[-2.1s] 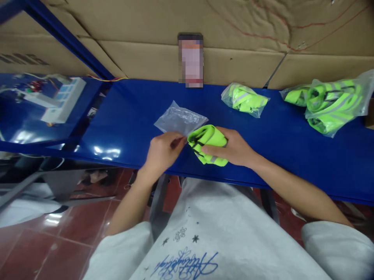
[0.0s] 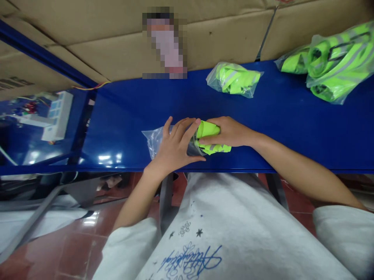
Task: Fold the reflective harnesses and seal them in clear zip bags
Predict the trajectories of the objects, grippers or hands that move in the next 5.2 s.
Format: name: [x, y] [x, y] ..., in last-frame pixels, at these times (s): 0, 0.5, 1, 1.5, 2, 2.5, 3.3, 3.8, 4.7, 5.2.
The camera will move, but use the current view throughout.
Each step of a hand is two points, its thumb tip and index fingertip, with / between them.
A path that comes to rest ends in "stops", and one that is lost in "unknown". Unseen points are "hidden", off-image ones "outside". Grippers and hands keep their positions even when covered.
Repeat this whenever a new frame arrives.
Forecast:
folded neon yellow reflective harness: [210, 138] [212, 141] [220, 142] [218, 137] [217, 131] [217, 131] [226, 122] [219, 130] [219, 123] [219, 116]
clear zip bag: [171, 142] [173, 142] [184, 144] [186, 136] [184, 133] [184, 133] [187, 116] [183, 128] [180, 122] [186, 118]
left hand: [206, 158]/[202, 120] [210, 155]/[213, 127] [216, 163]/[210, 116] [220, 159]/[224, 119] [183, 66]/[162, 40] [205, 103]/[200, 78] [228, 144]/[228, 95] [214, 141]/[219, 103] [218, 132]/[217, 105] [215, 133]/[213, 104]
right hand: [198, 143]/[203, 138] [203, 139]/[208, 138] [209, 141]/[210, 143] [207, 130]/[213, 133] [204, 126]/[212, 130] [205, 127]/[210, 129] [213, 116]/[214, 118] [211, 126]/[213, 123] [209, 120]/[213, 110] [218, 100]/[216, 114]

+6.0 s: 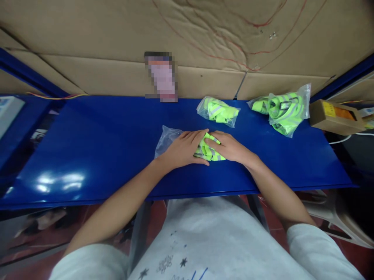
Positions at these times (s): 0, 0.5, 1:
right hand: [205, 139]/[208, 145] [208, 137]/[208, 136] [204, 147]/[204, 138]

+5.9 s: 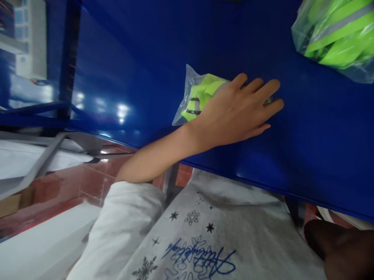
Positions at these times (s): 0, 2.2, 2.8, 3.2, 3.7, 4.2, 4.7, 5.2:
folded neon yellow reflective harness: [213, 98] [213, 117] [228, 105] [223, 137] [233, 137] [241, 135] [251, 130] [241, 135]
clear zip bag: [217, 98] [218, 115] [229, 104] [224, 134] [233, 135] [244, 131] [251, 126] [243, 132]

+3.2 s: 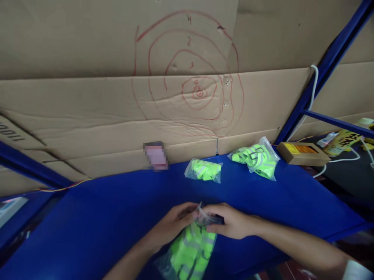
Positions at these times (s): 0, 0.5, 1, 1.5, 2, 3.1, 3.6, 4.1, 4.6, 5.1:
folded neon yellow reflective harness: [191, 250] [199, 244] [205, 236] [206, 222] [204, 231] [201, 252] [203, 250] [202, 246] stops
clear zip bag: [190, 245] [198, 241] [205, 229] [205, 219] [204, 226] [200, 249] [203, 245] [201, 243] stops
left hand: [198, 211]/[201, 209] [193, 203]/[192, 204] [188, 200]/[192, 200] [175, 195]/[184, 197] [180, 197]/[180, 205] [179, 199]/[180, 202] [181, 200]/[183, 205] [181, 199]/[182, 205] [183, 201]/[185, 202] [185, 203]/[186, 206]
right hand: [206, 235]/[196, 216] [210, 205]/[206, 196] [207, 203]/[209, 203] [203, 195]/[203, 194] [205, 195]/[208, 202] [205, 193]/[209, 196] [205, 194]/[208, 196] [204, 196]/[206, 197] [204, 196]/[205, 196] [203, 199]/[204, 198]

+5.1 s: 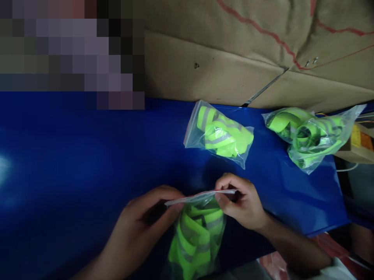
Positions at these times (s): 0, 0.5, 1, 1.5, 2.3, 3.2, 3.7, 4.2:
folded neon yellow reflective harness: [197, 237] [198, 239] [198, 248] [199, 245] [199, 250] [200, 241] [187, 203] [187, 203]
clear zip bag: [197, 234] [198, 236] [195, 247] [197, 246] [197, 252] [197, 240] [184, 201] [184, 201]
left hand: [181, 203]/[184, 206] [185, 204]/[189, 205] [187, 213]/[191, 218] [189, 210]/[195, 210] [192, 214]/[196, 215] [178, 202]/[178, 205] [120, 175]/[122, 144] outside/[196, 254]
right hand: [215, 195]/[218, 197] [210, 197]/[212, 198] [207, 205]/[206, 205] [206, 201]/[204, 201] [200, 207]/[199, 207] [208, 198]/[205, 196] [229, 180]/[222, 158] [240, 258]/[235, 179]

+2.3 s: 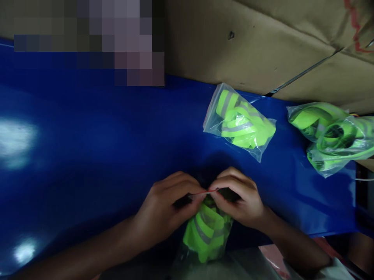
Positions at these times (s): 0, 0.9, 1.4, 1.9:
folded neon yellow reflective harness: [207, 229] [208, 221] [198, 186] [198, 186]
clear zip bag: [206, 230] [207, 220] [196, 184] [196, 184]
left hand: [204, 196]/[208, 197] [191, 183]/[191, 186] [140, 148]/[143, 117] [192, 266]/[207, 232]
right hand: [211, 191]/[210, 191] [219, 184]/[217, 181] [244, 169]/[240, 146] [251, 242]/[255, 168]

